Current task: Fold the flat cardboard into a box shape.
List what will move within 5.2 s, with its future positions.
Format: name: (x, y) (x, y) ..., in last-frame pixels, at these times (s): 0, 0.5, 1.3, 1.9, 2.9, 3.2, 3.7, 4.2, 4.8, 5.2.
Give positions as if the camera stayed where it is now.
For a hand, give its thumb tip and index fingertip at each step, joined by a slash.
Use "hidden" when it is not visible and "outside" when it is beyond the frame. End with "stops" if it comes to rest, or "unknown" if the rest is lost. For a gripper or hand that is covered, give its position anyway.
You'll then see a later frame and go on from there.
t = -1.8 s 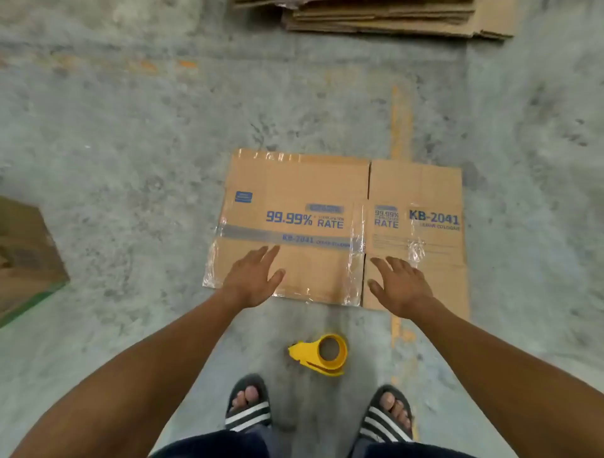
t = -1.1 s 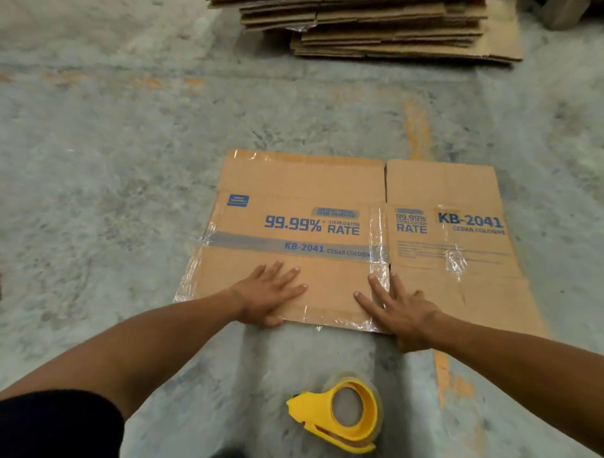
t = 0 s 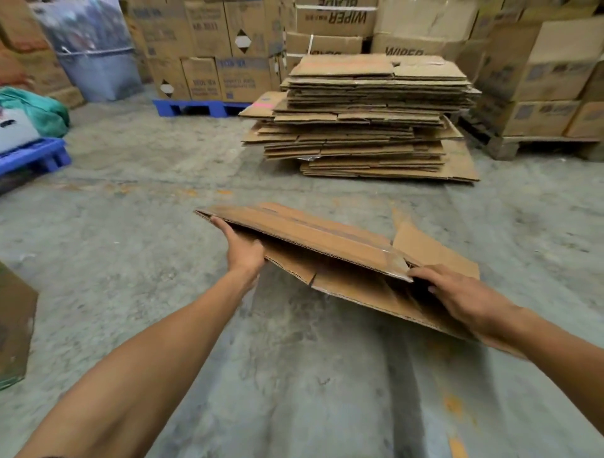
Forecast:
brown cardboard box: (354, 269) (391, 198) (370, 236) (369, 234) (367, 247) (354, 254) (351, 253) (356, 257) (346, 262) (347, 292)
left hand: (254, 243)/(210, 218) (257, 160)/(228, 123) (245, 149)/(246, 127) (308, 199)/(310, 176) (338, 269)/(324, 255) (346, 273)/(327, 279) (302, 286)/(315, 287) (303, 244)/(293, 219) (297, 255)/(290, 240) (292, 281)/(286, 261)
right hand: (436, 288)/(405, 274) (503, 154)/(513, 96) (484, 166)/(473, 153) (436, 168)/(462, 148) (388, 179)/(391, 155) (383, 243)/(385, 242) (381, 247)/(388, 252) (391, 219)/(392, 215) (403, 253)/(407, 241) (410, 286)/(415, 270)

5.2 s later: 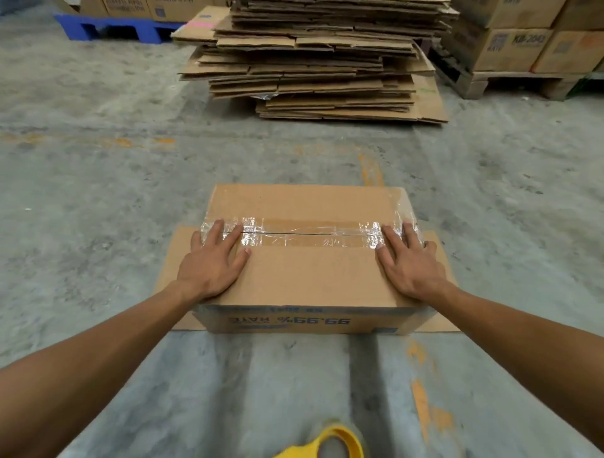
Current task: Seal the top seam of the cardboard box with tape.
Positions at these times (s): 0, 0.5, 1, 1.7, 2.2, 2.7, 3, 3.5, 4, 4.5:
brown cardboard box: (311, 257) (331, 304) stops
yellow tape dispenser: (326, 446) (326, 446) (318, 452) (315, 452) (356, 277) (404, 242) (413, 237) (415, 241) (407, 247) (391, 252)
left hand: (248, 248)/(240, 223) (253, 294)/(240, 260) (263, 301)/(256, 264) (265, 301)/(257, 263) (268, 238)/(269, 250) (338, 207)/(358, 253) (369, 212)/(375, 242) (368, 226)/(375, 248) (361, 255)/(363, 257) (263, 249)/(267, 251)
right hand: (380, 244)/(385, 225) (366, 300)/(362, 267) outside outside/(267, 433) (354, 245)/(312, 236) (422, 194)/(373, 189) (414, 189)/(374, 185) (423, 194)/(381, 194) (422, 204)/(373, 201) (390, 229)/(355, 226)

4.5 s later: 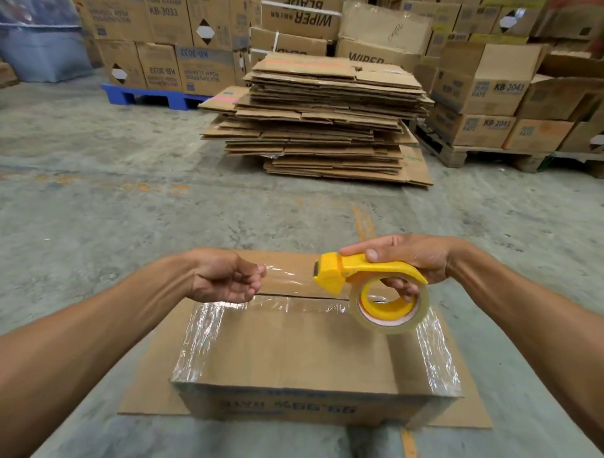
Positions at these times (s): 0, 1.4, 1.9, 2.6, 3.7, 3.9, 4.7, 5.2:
yellow tape dispenser: (375, 288) (285, 288) (285, 288) (284, 287) (386, 303) (387, 303) (449, 303) (504, 322)
left hand: (261, 275)/(264, 276) (198, 290)/(198, 296) (196, 297)/(201, 294) (224, 307)/(216, 276) (259, 317)/(255, 280) (327, 325)/(325, 285) (352, 325)/(335, 289) (357, 326)/(337, 289)
right hand: (367, 258)/(339, 256) (263, 285)/(252, 279) (262, 283)/(252, 277) (264, 288)/(251, 278) (367, 303)/(349, 294) (365, 301)/(347, 293) (433, 304)/(409, 294) (490, 322)/(467, 312)

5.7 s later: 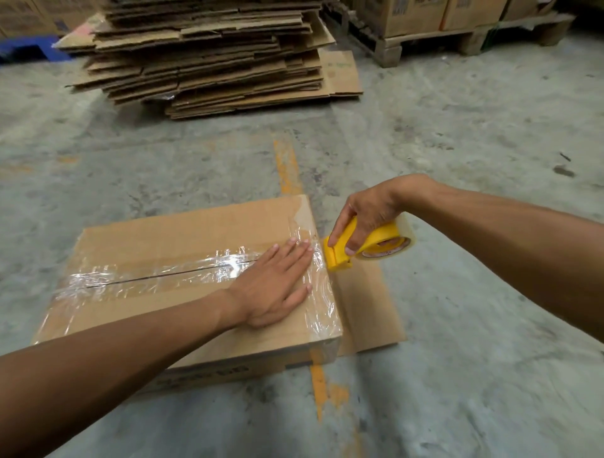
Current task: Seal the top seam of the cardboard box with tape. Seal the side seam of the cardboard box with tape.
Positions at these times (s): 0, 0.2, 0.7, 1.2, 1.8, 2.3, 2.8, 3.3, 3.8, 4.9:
yellow tape dispenser: (368, 242) (368, 248) (371, 261) (378, 281) (396, 260) (332, 168) (302, 185) (311, 182) (313, 185) (362, 263)
left hand: (310, 282)/(313, 243) (319, 272)/(320, 236) (316, 275)/(319, 239) (313, 275)/(319, 240) (329, 270)/(316, 265) (308, 238)/(317, 244) (237, 130)/(259, 182) (251, 143)/(257, 173) (242, 159)/(261, 174) (289, 177)/(290, 180)
right hand: (344, 253)/(328, 244) (345, 256)/(331, 244) (343, 269)/(334, 248) (363, 290)/(360, 270) (362, 250)/(371, 230) (331, 126)/(320, 122) (297, 122)/(278, 129) (307, 121)/(285, 127) (306, 124)/(288, 131) (334, 228)/(332, 214)

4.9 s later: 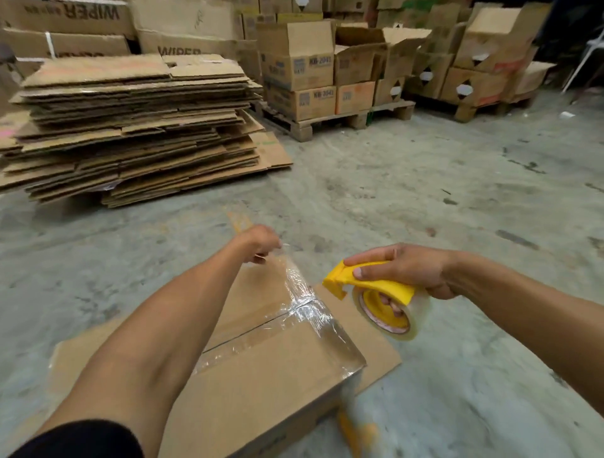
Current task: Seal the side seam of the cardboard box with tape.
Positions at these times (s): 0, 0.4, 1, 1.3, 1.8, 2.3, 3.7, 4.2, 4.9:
yellow tape dispenser: (379, 296) (331, 308) (330, 309) (330, 311) (331, 312) (327, 313) (409, 449) outside outside
left hand: (278, 243)/(280, 246) (277, 247)/(278, 250) (282, 250)/(284, 254) (266, 236)/(264, 227) (286, 245)/(283, 249) (301, 276)/(318, 269) (345, 340)/(363, 318) (372, 377)/(364, 379) (368, 379)/(387, 349)
right hand: (353, 275)/(342, 265) (304, 283)/(306, 271) (302, 285)/(305, 275) (303, 286)/(304, 275) (307, 287)/(308, 277) (301, 287)/(304, 282) (384, 417)/(373, 392) (400, 428)/(386, 399) outside

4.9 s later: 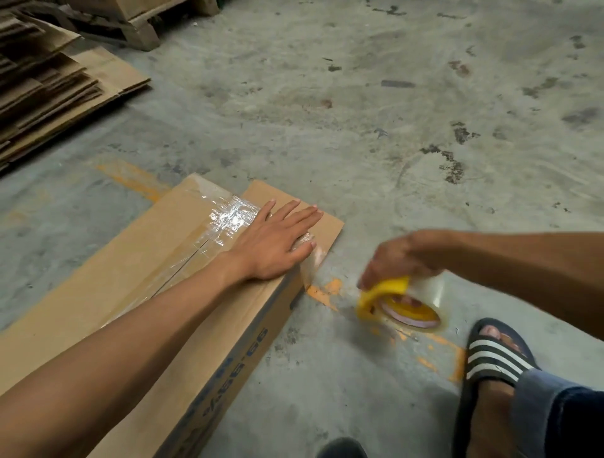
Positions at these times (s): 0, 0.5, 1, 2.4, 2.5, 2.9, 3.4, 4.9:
brown cardboard box: (165, 316) (165, 316) (174, 328) (238, 224) stops
yellow tape dispenser: (402, 302) (394, 263) (210, 204) (286, 146) (282, 145) (279, 145) (305, 189) (237, 257)
left hand: (314, 239)/(321, 209) (315, 244)/(307, 202) (238, 351)/(219, 294) (168, 170)/(225, 199) (169, 151)/(225, 184) (219, 184)/(223, 180) (106, 254)/(118, 254) (74, 227)/(107, 216)
right hand: (360, 289)/(373, 297) (353, 258)/(370, 262) (166, 185)/(165, 176) (253, 95)/(215, 119) (248, 95)/(214, 120) (248, 95)/(211, 126) (271, 163)/(247, 179) (201, 244)/(183, 239)

